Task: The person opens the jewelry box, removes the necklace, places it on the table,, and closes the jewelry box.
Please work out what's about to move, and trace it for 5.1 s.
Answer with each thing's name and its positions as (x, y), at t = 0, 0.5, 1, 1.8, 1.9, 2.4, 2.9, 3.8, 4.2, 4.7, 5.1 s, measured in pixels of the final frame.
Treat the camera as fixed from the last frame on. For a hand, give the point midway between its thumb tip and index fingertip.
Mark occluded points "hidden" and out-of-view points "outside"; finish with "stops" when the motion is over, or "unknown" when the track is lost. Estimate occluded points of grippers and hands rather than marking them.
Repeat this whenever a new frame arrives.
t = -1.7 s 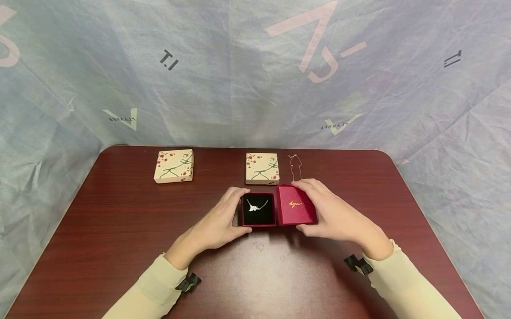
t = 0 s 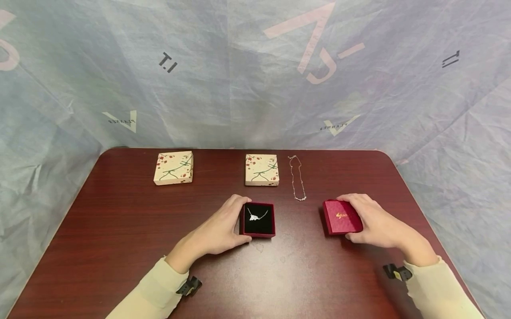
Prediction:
left hand: (252, 220) (251, 224) (250, 226) stops
right hand: (344, 218) (347, 226) (346, 228) (340, 226) (336, 223) (303, 216) (280, 219) (271, 220) stops

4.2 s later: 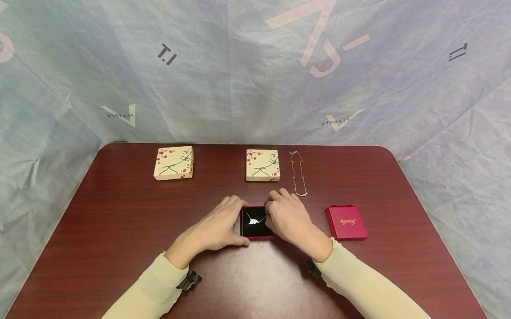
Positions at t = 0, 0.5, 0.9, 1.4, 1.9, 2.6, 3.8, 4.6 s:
black velvet insert pad: (256, 222) (257, 222) (258, 222) (258, 223) (258, 223) (258, 214) (259, 209) (257, 206)
silver pendant necklace: (254, 221) (254, 221) (254, 222) (254, 224) (254, 223) (255, 213) (256, 207) (255, 205)
left hand: (250, 224) (250, 224) (250, 224) (250, 224) (250, 224) (249, 223) (250, 211) (249, 209)
right hand: (271, 217) (273, 217) (272, 218) (267, 213) (268, 213) (270, 204) (272, 197) (266, 199)

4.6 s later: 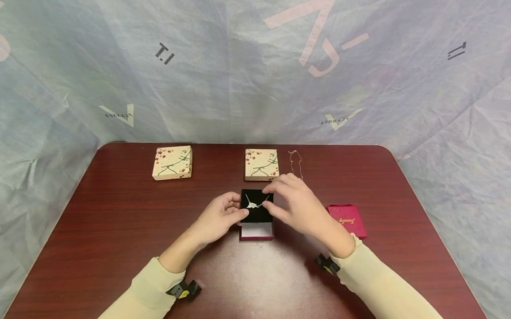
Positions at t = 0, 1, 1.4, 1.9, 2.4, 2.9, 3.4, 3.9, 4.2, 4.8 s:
silver pendant necklace: (254, 205) (253, 206) (253, 208) (253, 206) (253, 198) (250, 194) (248, 192) (248, 190) (251, 189) (261, 189)
right hand: (265, 199) (255, 208) (256, 210) (255, 209) (257, 199) (252, 193) (249, 191) (250, 188) (253, 188) (261, 186)

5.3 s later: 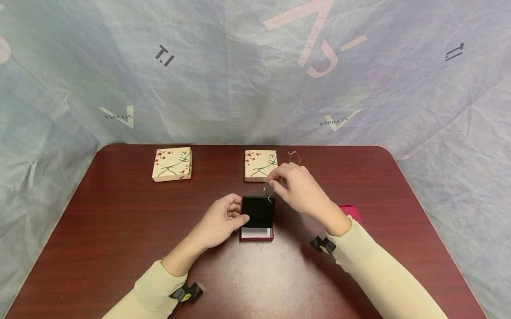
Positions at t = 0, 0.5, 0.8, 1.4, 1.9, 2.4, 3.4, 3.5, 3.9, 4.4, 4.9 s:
silver pendant necklace: (268, 189) (274, 187) (274, 187) (273, 188) (269, 188) (269, 186) (280, 178) (282, 177) (293, 172) (319, 167) (326, 154)
right hand: (270, 183) (276, 180) (278, 180) (275, 182) (270, 180) (271, 178) (286, 168) (289, 166) (303, 157) (330, 147) (336, 133)

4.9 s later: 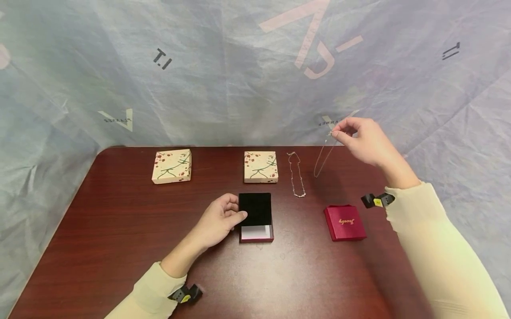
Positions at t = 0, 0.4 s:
silver pendant necklace: (324, 154) (320, 133)
right hand: (334, 133) (331, 112)

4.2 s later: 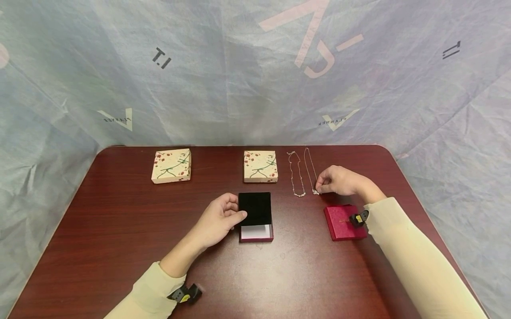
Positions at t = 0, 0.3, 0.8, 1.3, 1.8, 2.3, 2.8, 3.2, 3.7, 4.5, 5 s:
black velvet insert pad: (255, 209) (255, 208) (254, 206) (255, 205) (257, 206) (257, 208) (259, 210) (263, 213) (266, 216) (264, 220) (260, 221)
left hand: (244, 211) (244, 210) (243, 208) (243, 205) (245, 206) (245, 206) (243, 206) (243, 213) (244, 221) stops
right hand: (320, 191) (320, 189) (309, 185) (288, 196) (269, 206) (264, 209) (266, 212) (271, 215) (272, 218) (269, 222) (264, 225)

